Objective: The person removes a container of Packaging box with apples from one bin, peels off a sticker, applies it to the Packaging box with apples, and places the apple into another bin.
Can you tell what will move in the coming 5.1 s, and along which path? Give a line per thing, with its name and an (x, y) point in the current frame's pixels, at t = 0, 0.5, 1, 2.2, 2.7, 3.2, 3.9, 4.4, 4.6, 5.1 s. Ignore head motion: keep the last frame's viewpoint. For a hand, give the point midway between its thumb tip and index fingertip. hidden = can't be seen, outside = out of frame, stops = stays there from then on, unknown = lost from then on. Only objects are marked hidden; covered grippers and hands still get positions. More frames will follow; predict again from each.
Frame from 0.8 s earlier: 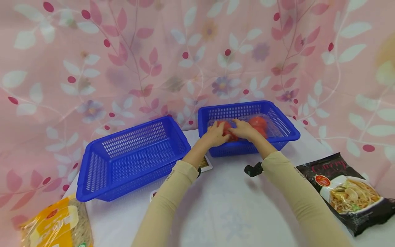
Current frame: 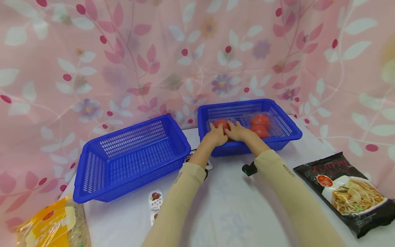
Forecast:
clear plastic box of red fruit: (223, 130) (222, 129) (223, 124) (212, 123) (206, 158) (203, 195) (204, 203) stops
white sticker backing strip: (154, 212) (154, 212) (154, 212) (154, 212) (154, 212) (154, 212) (154, 212) (154, 212) (154, 212) (157, 221)
left hand: (223, 128) (224, 127) (227, 123) (212, 129) (204, 176) (200, 213) (194, 221) (172, 202) (163, 200) (162, 210)
right hand: (226, 125) (226, 123) (228, 118) (220, 120) (215, 160) (212, 195) (215, 202) (219, 196) (214, 197) (207, 203)

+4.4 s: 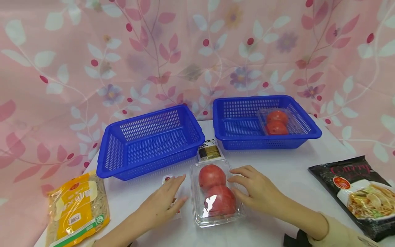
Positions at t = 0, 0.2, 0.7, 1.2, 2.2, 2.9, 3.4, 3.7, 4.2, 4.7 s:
white sticker backing strip: (173, 200) (173, 200) (173, 201) (175, 200) (174, 200) (175, 200) (175, 199) (174, 202) (175, 185) (179, 193)
white fruit label sticker: (167, 180) (169, 182) (173, 186) (177, 189) (182, 186) (181, 187) (180, 188) (178, 189) (181, 175) (191, 175)
left hand: (185, 188) (175, 185) (175, 194) (173, 199) (179, 190) (182, 190) (181, 192) (180, 192) (184, 177) (195, 175)
right hand: (230, 187) (225, 188) (219, 192) (221, 193) (219, 195) (219, 198) (221, 198) (219, 199) (216, 193) (205, 182)

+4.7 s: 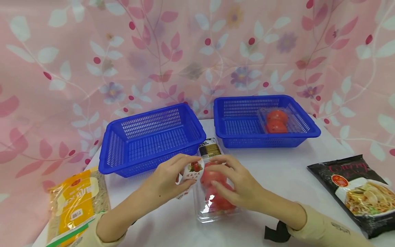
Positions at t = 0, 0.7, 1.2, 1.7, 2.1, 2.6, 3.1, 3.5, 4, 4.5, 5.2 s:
white sticker backing strip: (188, 180) (200, 177) (201, 176) (202, 175) (200, 178) (199, 184) (183, 184) (185, 190) (179, 196) (172, 198) (175, 195)
white fruit label sticker: (193, 171) (204, 173) (205, 174) (207, 176) (208, 180) (210, 185) (212, 178) (216, 176) (218, 178) stops
left hand: (197, 171) (207, 173) (209, 176) (206, 178) (204, 180) (205, 191) (190, 187) (178, 188) (169, 187) (168, 187) (172, 185)
right hand: (207, 178) (211, 171) (213, 176) (214, 180) (216, 180) (218, 179) (221, 176) (224, 172) (222, 174) stops

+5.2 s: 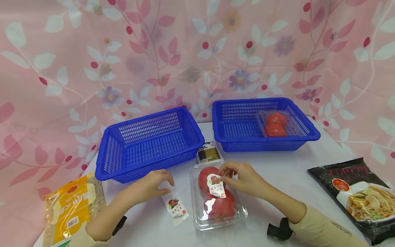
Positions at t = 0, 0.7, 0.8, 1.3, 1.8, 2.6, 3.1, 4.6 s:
clear plastic box of red fruit: (217, 196) (217, 196) (217, 196) (217, 196) (217, 196) (215, 193) (216, 190) (141, 136)
white fruit label sticker: (216, 185) (216, 186) (215, 186) (216, 187) (214, 186) (216, 184) (217, 180) (141, 127)
left hand: (170, 191) (203, 182) (209, 184) (213, 197) (212, 214) (215, 208) (215, 204) (139, 148)
right hand: (219, 179) (216, 185) (216, 186) (216, 190) (214, 193) (213, 199) (214, 196) (136, 139)

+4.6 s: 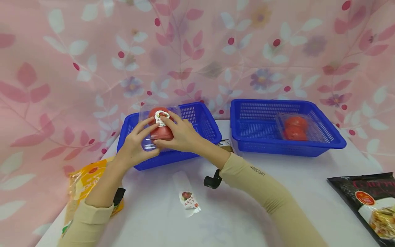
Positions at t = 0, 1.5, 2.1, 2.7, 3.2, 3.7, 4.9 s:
clear plastic box of red fruit: (160, 126) (155, 140) stops
white fruit label sticker: (162, 118) (152, 138) stops
left hand: (158, 137) (150, 145) (151, 135) (201, 123) (238, 124) (277, 125) (290, 129)
right hand: (156, 129) (153, 140) (160, 134) (207, 122) (247, 120) (292, 123) (287, 127)

